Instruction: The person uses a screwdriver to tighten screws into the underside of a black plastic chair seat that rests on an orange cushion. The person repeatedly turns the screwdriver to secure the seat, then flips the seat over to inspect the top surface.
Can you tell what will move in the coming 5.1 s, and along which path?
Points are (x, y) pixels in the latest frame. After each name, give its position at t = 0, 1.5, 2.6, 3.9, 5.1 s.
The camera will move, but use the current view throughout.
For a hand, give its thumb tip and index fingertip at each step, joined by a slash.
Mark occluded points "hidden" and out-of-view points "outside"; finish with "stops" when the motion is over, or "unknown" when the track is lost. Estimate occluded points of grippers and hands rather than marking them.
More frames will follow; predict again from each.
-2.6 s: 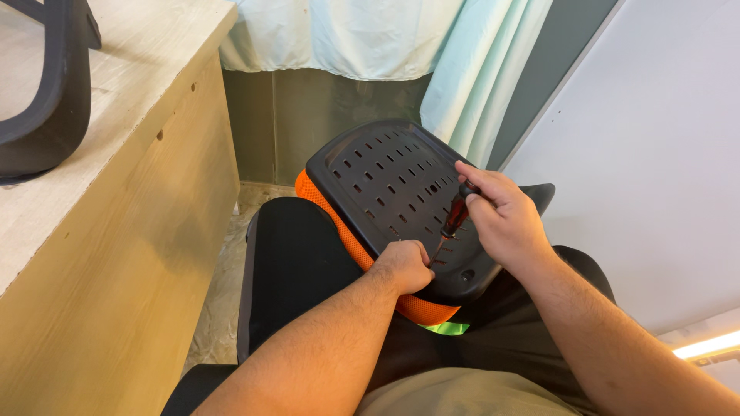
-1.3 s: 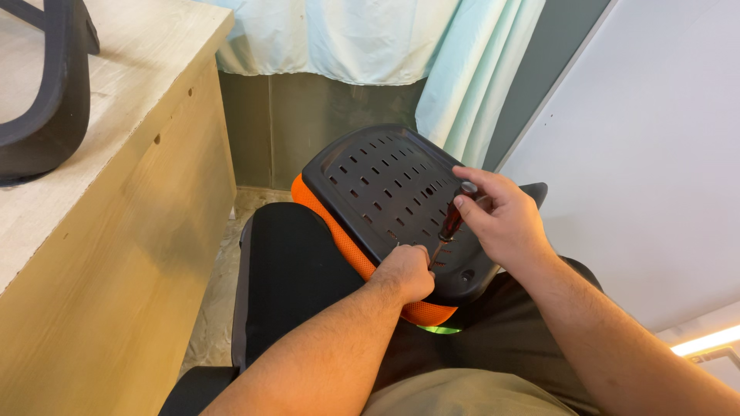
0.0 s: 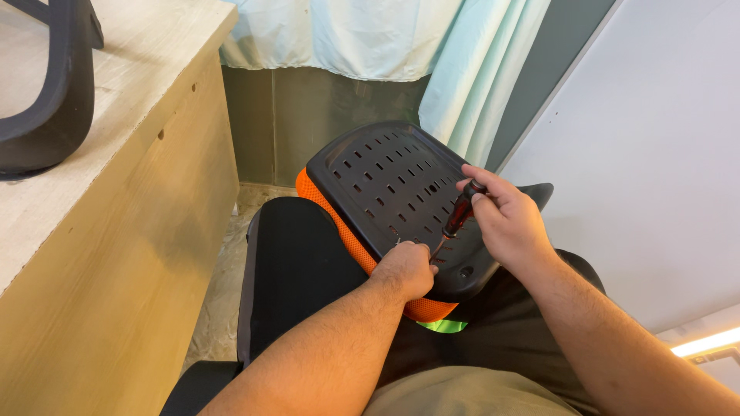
left hand: (433, 268)/(423, 263) (461, 238)/(447, 228) (452, 236)/(443, 230) (449, 237)/(444, 228) (451, 235)/(445, 223)
right hand: (474, 191)/(464, 167) (471, 200)/(469, 173) (485, 186)/(466, 188) stops

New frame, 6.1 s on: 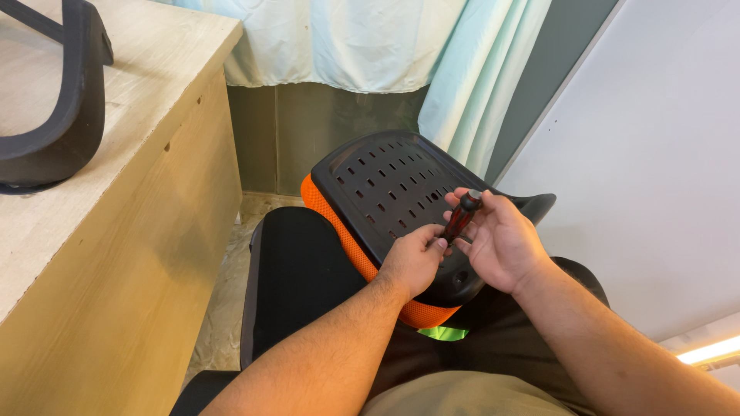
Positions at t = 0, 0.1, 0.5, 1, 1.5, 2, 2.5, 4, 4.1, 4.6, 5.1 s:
red and black screwdriver: (459, 220) (457, 221) (461, 220) (457, 218) (455, 224) (460, 222) (458, 220) (487, 222) (488, 225) stops
small metal screw: hidden hidden hidden hidden hidden hidden hidden hidden hidden (434, 248) (448, 266)
left hand: (447, 241)/(452, 234) (452, 247)/(443, 238) (448, 241)/(453, 236) (447, 243)/(450, 239) (452, 249)/(444, 238) (451, 246)/(450, 234) (447, 241)/(453, 237) (402, 265)/(403, 258) (405, 262)/(407, 258) (438, 236)/(435, 244) (445, 271)/(449, 264)
right hand: (486, 194)/(463, 194) (478, 192)/(471, 196) (491, 193)/(464, 189) (482, 194)/(472, 193) (474, 192)/(472, 194) (485, 192)/(466, 194) (486, 197)/(462, 193) (475, 223)/(483, 211) (475, 224)/(483, 212) (479, 227)/(486, 216) (478, 228)/(484, 219)

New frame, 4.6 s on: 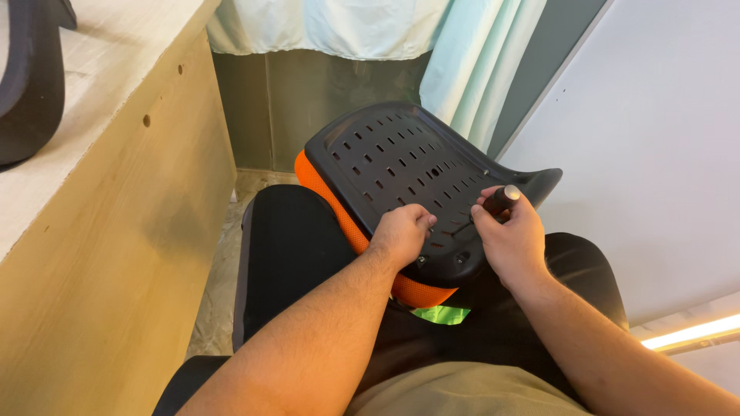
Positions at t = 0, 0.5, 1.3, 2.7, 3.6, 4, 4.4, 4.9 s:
red and black screwdriver: (490, 209) (486, 212) (484, 216) (484, 181) (485, 178) (484, 181) (477, 181) (472, 182)
small metal screw: (430, 231) (444, 250) hidden hidden (436, 239) (437, 241) (440, 247) (440, 249)
left hand: (433, 219)/(431, 227) (441, 256)/(445, 248) (446, 249)/(441, 250) (436, 246)/(436, 246) (440, 246)/(430, 242) (440, 248)/(429, 245) (439, 254)/(441, 243) (437, 255)/(435, 248)
right hand: (476, 209)/(484, 198) (476, 211)/(482, 201) (469, 212)/(477, 204) (484, 181)/(510, 131) (488, 179)/(513, 128) (486, 181)/(509, 128) (476, 186)/(487, 133) (491, 171)/(484, 126)

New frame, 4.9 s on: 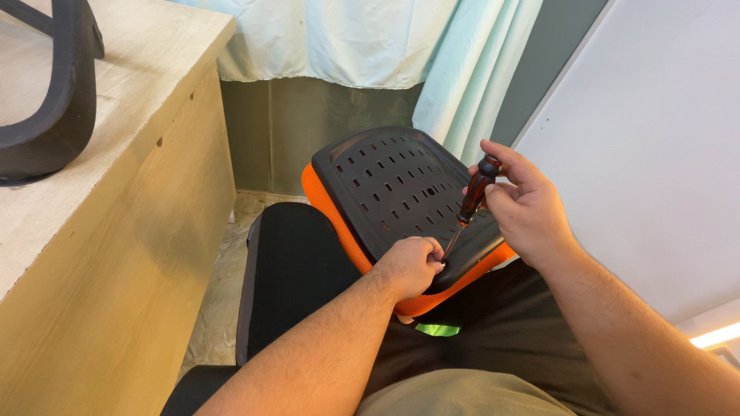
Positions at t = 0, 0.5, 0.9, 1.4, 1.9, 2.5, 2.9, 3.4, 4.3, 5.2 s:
left hand: (441, 267)/(438, 261) (443, 267)/(444, 259) (441, 266)/(440, 257) (445, 264)/(442, 259) (446, 266)/(437, 260) (448, 266)/(443, 263) (443, 266)/(447, 261) (476, 231)/(463, 214) (482, 212)/(479, 208) (483, 213)/(470, 201)
right hand: (491, 186)/(484, 145) (502, 181)/(495, 143) (488, 183)/(487, 146) (484, 179)/(478, 148) (489, 170)/(479, 142) (483, 176)/(480, 149) (502, 166)/(484, 147) (503, 164)/(486, 155) (507, 163)/(488, 167) (501, 165)/(494, 164)

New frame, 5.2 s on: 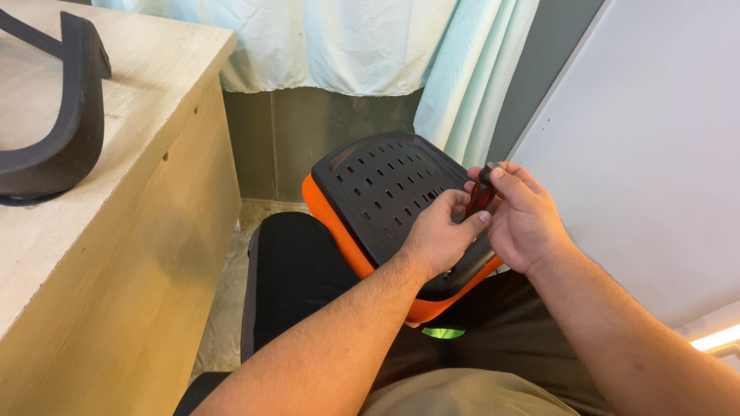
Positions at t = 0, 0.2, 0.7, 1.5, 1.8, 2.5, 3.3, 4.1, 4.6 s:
red and black screwdriver: (480, 198) (486, 195) (487, 195) (481, 197) (482, 198) (492, 201) (494, 203) (489, 201) (493, 206)
left hand: (484, 215)/(471, 204) (480, 212)/(482, 215) (480, 213)/(483, 213) (480, 217)/(483, 216) (486, 215)/(476, 208) (479, 211)/(487, 219) (481, 225)/(483, 222) stops
right hand: (500, 168)/(493, 167) (515, 168)/(489, 168) (514, 170)/(490, 169) (510, 170)/(486, 166) (508, 166)/(484, 170) (523, 171)/(494, 170) (522, 171)/(498, 168) (518, 169)/(500, 171) (514, 164)/(500, 171)

